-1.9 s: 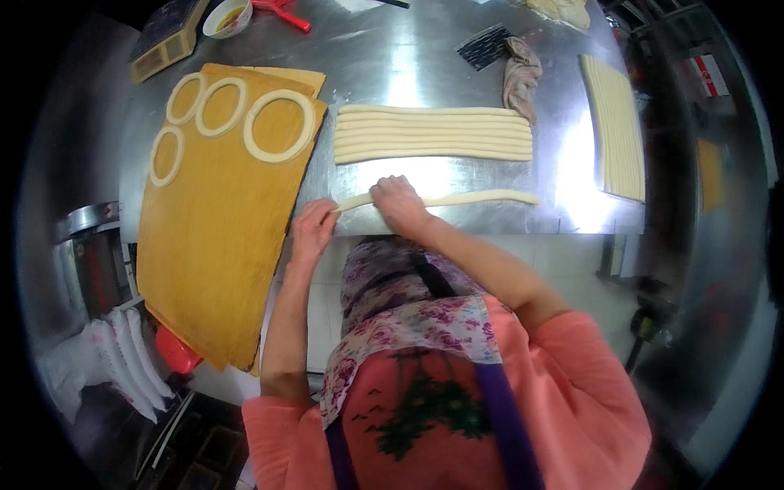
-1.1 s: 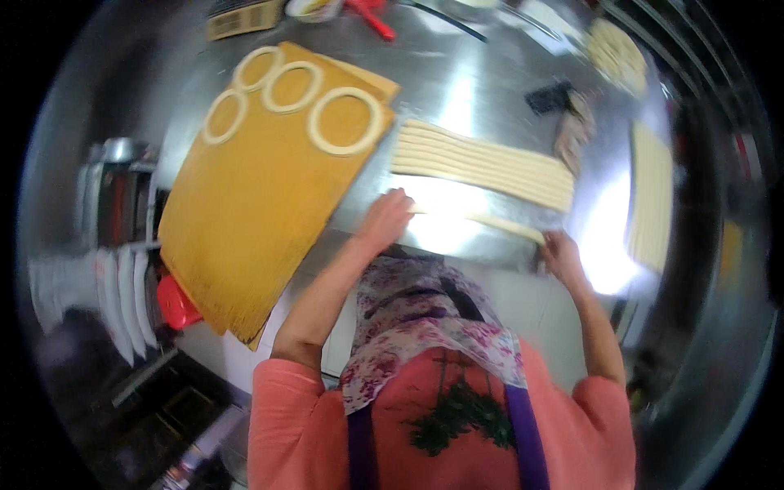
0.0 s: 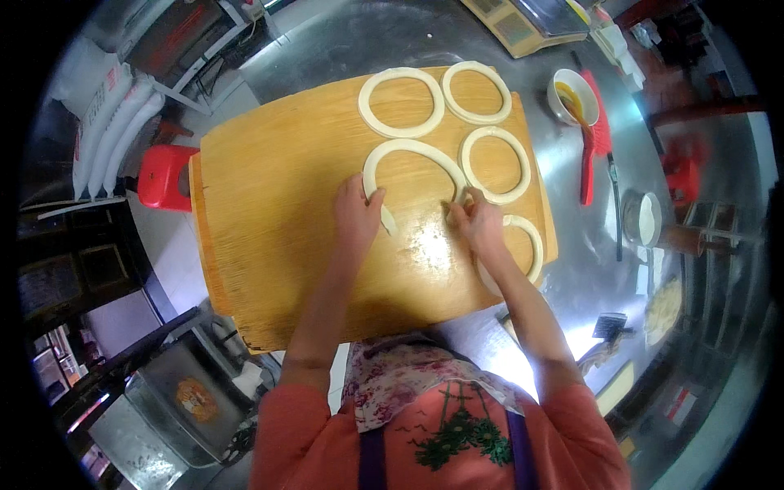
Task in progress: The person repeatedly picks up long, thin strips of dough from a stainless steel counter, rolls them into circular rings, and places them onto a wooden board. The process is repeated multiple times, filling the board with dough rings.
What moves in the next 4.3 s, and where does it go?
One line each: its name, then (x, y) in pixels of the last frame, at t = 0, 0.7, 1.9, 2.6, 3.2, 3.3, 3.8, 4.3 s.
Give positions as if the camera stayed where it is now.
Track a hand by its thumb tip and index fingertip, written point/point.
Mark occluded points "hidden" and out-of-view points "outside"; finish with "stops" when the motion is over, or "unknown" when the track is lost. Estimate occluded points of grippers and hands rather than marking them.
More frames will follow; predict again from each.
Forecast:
long dough strip: (410, 145) (414, 146) (411, 155) (363, 193) (360, 181) (370, 169) (400, 148) (387, 159)
left hand: (378, 194)/(363, 179) (382, 183)/(381, 167) (390, 179)/(401, 157) (428, 199)/(435, 186) (343, 193)/(341, 179) (358, 184)/(355, 170) (372, 177)/(366, 163) (370, 205)/(348, 175)
right hand: (457, 205)/(468, 194) (456, 179)/(461, 170) (434, 170)/(429, 156) (445, 204)/(444, 189) (444, 204)/(447, 191) (442, 206)/(449, 197) (442, 163)/(447, 147) (412, 166)/(401, 146)

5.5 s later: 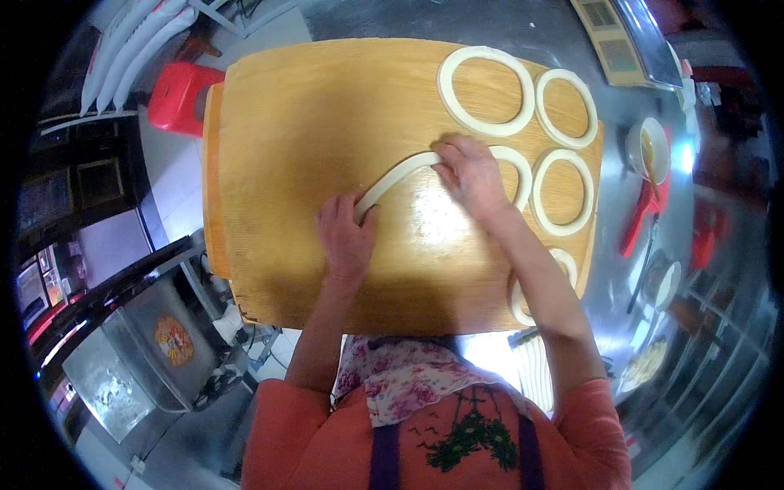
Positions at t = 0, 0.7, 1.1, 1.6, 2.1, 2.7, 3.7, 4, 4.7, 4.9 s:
long dough strip: (431, 157) (479, 143) (485, 142) stops
left hand: (372, 208)/(362, 195) (437, 160)/(423, 144) (425, 232)/(440, 225) (475, 183)/(485, 166) (462, 245)/(470, 228) (474, 217)/(479, 209) (471, 230)/(475, 216) (476, 221)/(474, 214) (477, 225)/(477, 218) (468, 225)/(474, 213)
right hand: (440, 168)/(439, 151) (517, 170)/(523, 154) (507, 241)/(500, 225) (514, 178)/(516, 163) (491, 244)/(490, 226) (472, 231)/(484, 219) (489, 233)/(490, 224) (489, 227)/(492, 219) stops

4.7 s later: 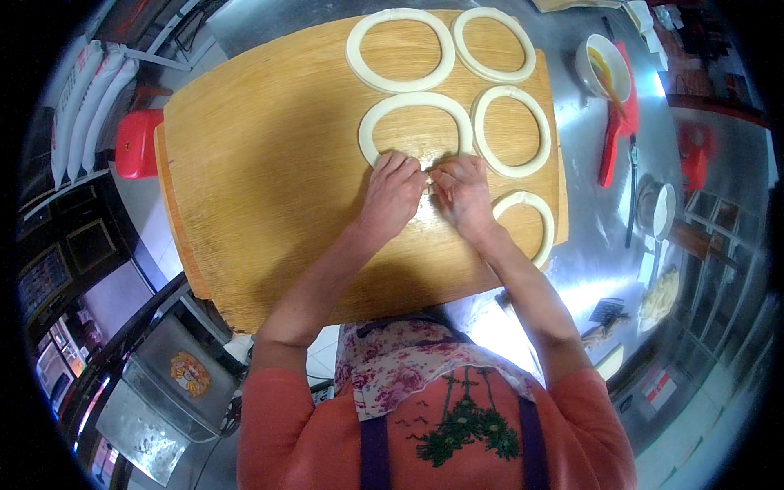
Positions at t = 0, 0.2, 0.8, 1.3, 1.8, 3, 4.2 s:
long dough strip: (415, 98) (414, 99) (415, 98) (416, 98) (416, 98) (414, 98) (449, 164)
left hand: (424, 187)/(423, 180) (415, 189)/(418, 176) (417, 203)/(419, 189) (424, 185)/(423, 175) (422, 190)/(423, 179) (430, 176)/(428, 166) (374, 179)/(373, 165)
right hand: (434, 187)/(433, 177) (433, 190)/(433, 176) (443, 206)/(443, 188) (438, 184)/(439, 174) (436, 193)/(435, 179) (465, 196)/(467, 184) (502, 163)/(510, 138)

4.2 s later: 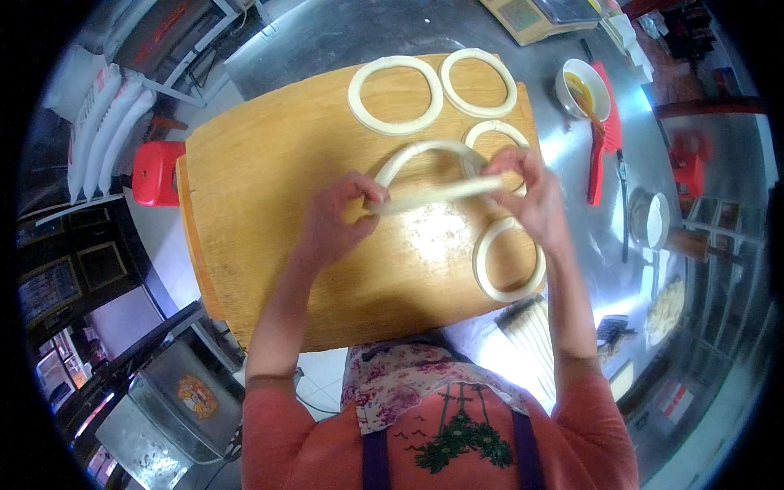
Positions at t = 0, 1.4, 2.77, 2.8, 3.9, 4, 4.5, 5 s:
long dough strip: (439, 194) (418, 224) (416, 224) (417, 224) (418, 228) (417, 229) (393, 221) (410, 239)
left hand: (375, 209)/(373, 197) (405, 160)/(397, 141) (400, 158)/(398, 138) (398, 159)/(396, 138) (402, 210)/(398, 195) (402, 215)/(398, 201) (448, 206)/(446, 187) (505, 311)/(521, 292)
right hand: (486, 190)/(491, 167) (444, 164)/(445, 151) (415, 153)/(416, 138) (418, 153)/(419, 137) (453, 199)/(471, 159) (468, 215)/(486, 178) (534, 346)/(548, 332) (532, 392)/(548, 384)

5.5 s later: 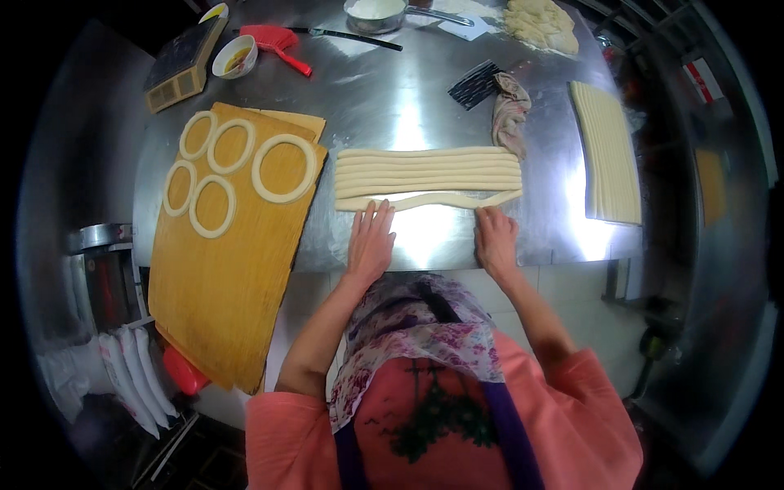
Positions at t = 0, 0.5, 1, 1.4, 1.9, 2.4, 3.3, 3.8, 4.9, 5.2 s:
long dough strip: (431, 198) (426, 216) (430, 237) (434, 238) (433, 225) (424, 223) (258, 210) stops
left hand: (391, 231)/(388, 206) (349, 236)/(347, 221) (344, 252)/(342, 235) (339, 250)/(336, 239) (337, 247)/(334, 236) (366, 238)/(361, 232) (265, 271)/(255, 271) (282, 271)/(278, 260) (291, 253)/(282, 247) (293, 250)/(282, 243)
right hand: (481, 227)/(483, 205) (509, 220)/(509, 213) (381, 253)/(374, 234) (386, 246)/(378, 235) (502, 229)/(501, 223) (515, 230)/(513, 219) (292, 219)/(290, 202) (296, 240)/(288, 240) (297, 238)/(285, 236) (290, 236)/(286, 232)

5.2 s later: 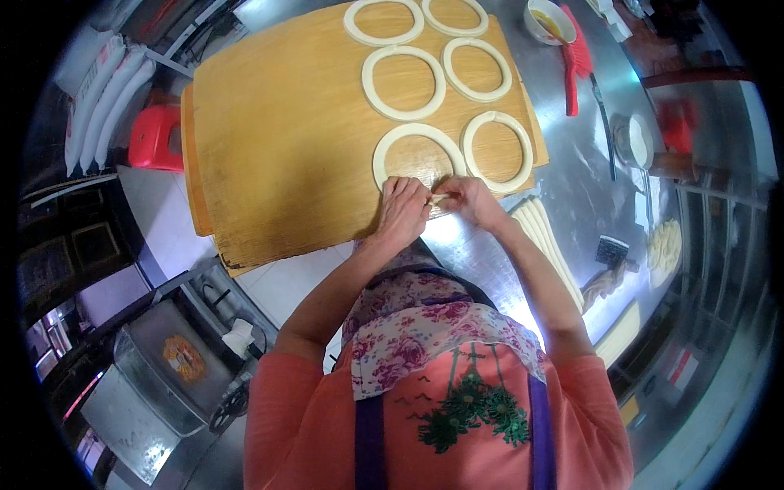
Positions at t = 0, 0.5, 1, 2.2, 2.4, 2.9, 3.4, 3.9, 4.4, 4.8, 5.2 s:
long dough strip: (418, 129) (419, 128) (420, 128) (418, 129) (420, 129) (419, 129) (420, 129) (423, 130) (421, 130) (428, 127) (421, 212)
left hand: (429, 212)/(428, 197) (418, 203)/(415, 195) (424, 197)/(419, 192) (414, 212)/(415, 201) (418, 213)/(417, 203) (424, 202)/(421, 196) (416, 209)/(419, 198) (421, 206)/(428, 185) (401, 183)/(395, 160) (393, 157)/(387, 139) (385, 185)/(383, 168)
right hand: (445, 203)/(442, 193) (438, 202)/(439, 195) (436, 195)/(437, 192) (434, 212)/(434, 199) (441, 215)/(438, 202) (437, 204)/(435, 197) (434, 211)/(433, 199) (441, 215)/(440, 204) (454, 160)/(456, 144) (464, 150)/(463, 136) (467, 193)/(469, 180)

